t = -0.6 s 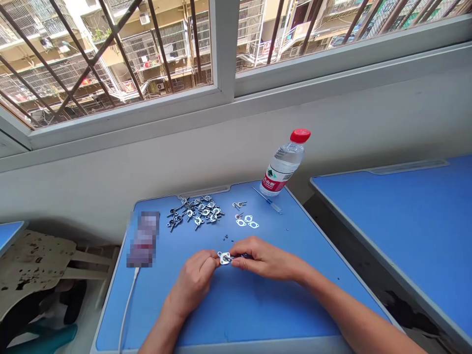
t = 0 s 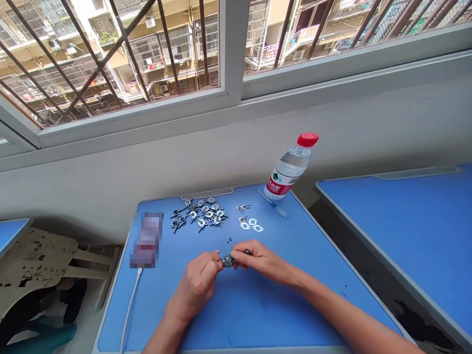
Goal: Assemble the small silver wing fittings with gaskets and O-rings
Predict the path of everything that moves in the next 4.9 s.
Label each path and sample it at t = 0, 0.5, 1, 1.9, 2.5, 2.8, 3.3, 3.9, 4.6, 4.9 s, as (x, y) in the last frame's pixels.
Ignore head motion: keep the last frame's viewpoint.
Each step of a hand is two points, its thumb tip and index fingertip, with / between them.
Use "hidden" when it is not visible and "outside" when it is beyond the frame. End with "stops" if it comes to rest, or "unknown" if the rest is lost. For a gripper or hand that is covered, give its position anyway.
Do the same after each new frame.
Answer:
silver wing fitting: (227, 261) (208, 237) (208, 228) stops
silver wing fitting: (178, 223) (178, 223) (178, 223) (178, 223) (177, 221) (174, 233) (196, 256) (226, 268) (231, 265) (231, 265)
small screwdriver: (247, 253) (247, 251) (245, 255) (265, 228) (274, 220) (273, 219) (273, 216) hidden hidden hidden
left hand: (217, 265)/(226, 274) (200, 239)/(203, 248) (204, 243)/(212, 241) (188, 236)/(195, 231) (175, 233)/(177, 222) (173, 237)/(174, 232) (194, 260)/(196, 254) (215, 262)/(226, 271) (217, 265)/(227, 264) (217, 267)/(226, 261)
right hand: (228, 253)/(241, 270) (228, 249)/(229, 256) (230, 254)/(230, 263) (246, 224)/(242, 231) (255, 213)/(250, 220) (255, 210)/(250, 218) (255, 209)/(251, 215) (259, 208)/(255, 214) (251, 217)/(240, 211) (249, 216)/(242, 217)

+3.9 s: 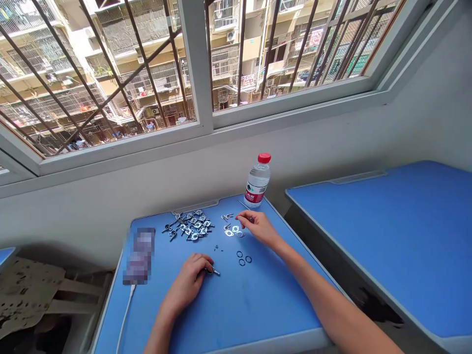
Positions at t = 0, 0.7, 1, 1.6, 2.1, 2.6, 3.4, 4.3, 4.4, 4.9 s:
silver lever piece: hidden hidden (230, 222) (217, 266) stops
black O-ring: (242, 263) (242, 263) (242, 263) hidden hidden hidden (240, 260) (227, 266) (222, 269) (220, 268)
left hand: (203, 269)/(214, 276) (206, 272)/(215, 270) (207, 275)/(213, 267) (210, 276)/(215, 271) (214, 274)/(214, 275) stops
right hand: (237, 216)/(236, 222) (234, 225)/(225, 221) (233, 225)/(228, 226) (224, 261)/(220, 267) (228, 271)/(226, 274) (221, 276)/(228, 279) (246, 261)/(239, 262) (234, 266)/(228, 273) (230, 272)/(225, 280) (228, 274)/(223, 280)

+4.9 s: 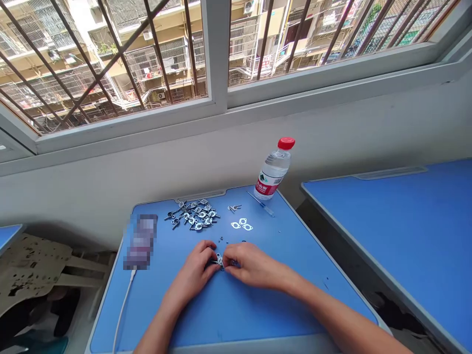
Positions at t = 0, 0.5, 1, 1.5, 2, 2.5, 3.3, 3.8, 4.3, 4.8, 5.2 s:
silver oval gasket: (247, 227) (247, 227) (247, 227) (247, 227) (247, 227) (247, 227) (248, 225) (247, 224) (218, 249) (218, 257) (220, 257)
small screwdriver: hidden hidden hidden hidden hidden hidden hidden hidden (236, 247) (236, 255) (236, 261)
left hand: (217, 265)/(218, 265) (216, 265)/(219, 266) (219, 266)/(220, 264) (218, 267)/(221, 262) (218, 265)/(223, 262) (218, 266)/(223, 264) (204, 261)/(217, 257) (204, 250)/(210, 252) (215, 253)/(215, 263) (217, 257)/(218, 260) (216, 257)/(220, 262)
right hand: (232, 267)/(227, 273) (228, 256)/(226, 263) (234, 258)/(231, 262) (232, 259)/(231, 266) (229, 259)/(229, 266) (234, 241)/(234, 246) (247, 227)/(246, 225) (244, 226)/(246, 230) (216, 250)/(215, 256) (226, 257)/(224, 263) (224, 258)/(222, 262)

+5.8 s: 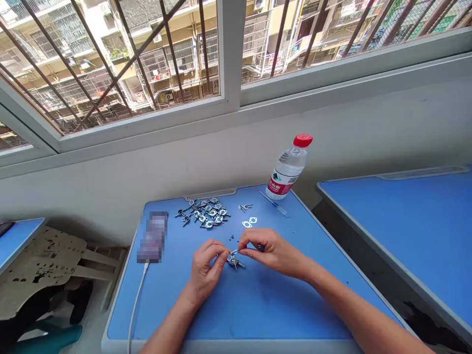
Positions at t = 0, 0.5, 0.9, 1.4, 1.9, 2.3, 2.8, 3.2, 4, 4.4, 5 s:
silver oval gasket: (234, 252) (243, 266) (236, 261) (234, 257) (234, 260) (234, 262) stops
small screwdriver: (259, 248) hidden hidden hidden hidden hidden hidden hidden hidden (266, 239) (252, 241)
left hand: (227, 252)/(232, 258) (223, 249)/(231, 252) (226, 254)/(235, 256) (223, 257)/(236, 257) (228, 267)/(237, 258) (232, 267)/(235, 260) stops
right hand: (240, 249)/(243, 257) (254, 269)/(254, 279) (250, 268)/(247, 277) (241, 261)/(241, 266) (248, 259)/(249, 262) (246, 269)/(244, 265) (247, 266)/(246, 269) (247, 266)/(247, 271) (246, 268)/(247, 272) (255, 242)/(255, 248) (245, 241)/(242, 243)

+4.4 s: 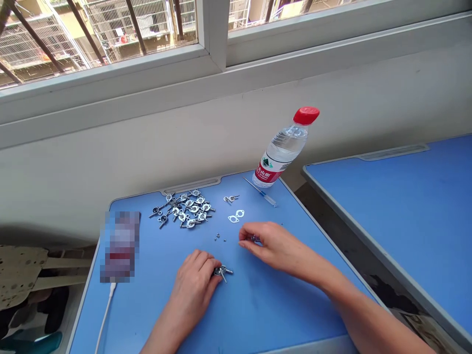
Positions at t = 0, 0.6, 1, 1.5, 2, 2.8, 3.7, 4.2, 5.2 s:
small screwdriver: (254, 239) (238, 240) (237, 242) (236, 241) (236, 241) hidden (236, 263) (250, 251) (231, 261)
right hand: (242, 243)/(243, 249) (231, 240)/(227, 242) (231, 239)/(227, 244) (226, 243)/(222, 244) (227, 236)/(223, 239) (221, 243)/(219, 248) (228, 270)/(226, 273) (232, 230)/(239, 253) (222, 256)/(232, 267)

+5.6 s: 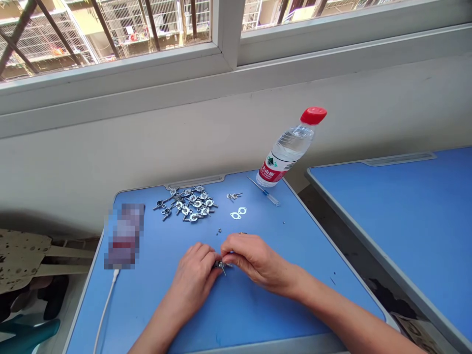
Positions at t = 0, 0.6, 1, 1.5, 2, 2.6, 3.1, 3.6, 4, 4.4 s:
small screwdriver: (228, 256) (228, 257) (227, 255) (228, 255) (228, 260) (230, 258) (232, 253) (230, 251) (240, 232) (246, 231)
left hand: (219, 265)/(221, 267) (219, 265)/(220, 267) (218, 266)/(221, 265) (219, 267)/(222, 265) (220, 266)/(222, 265) (219, 267)/(222, 267) (220, 266)/(220, 270) (218, 273)/(216, 270) (211, 274)/(224, 252) (215, 276)/(224, 253)
right hand: (225, 255)/(228, 265) (228, 255)/(224, 266) (231, 252)/(218, 257) (232, 253)/(216, 251) (230, 258)/(218, 258) (231, 259)/(223, 260) (226, 255)/(225, 256) (226, 241)/(223, 243) (236, 223)/(229, 216) (240, 220)/(232, 213)

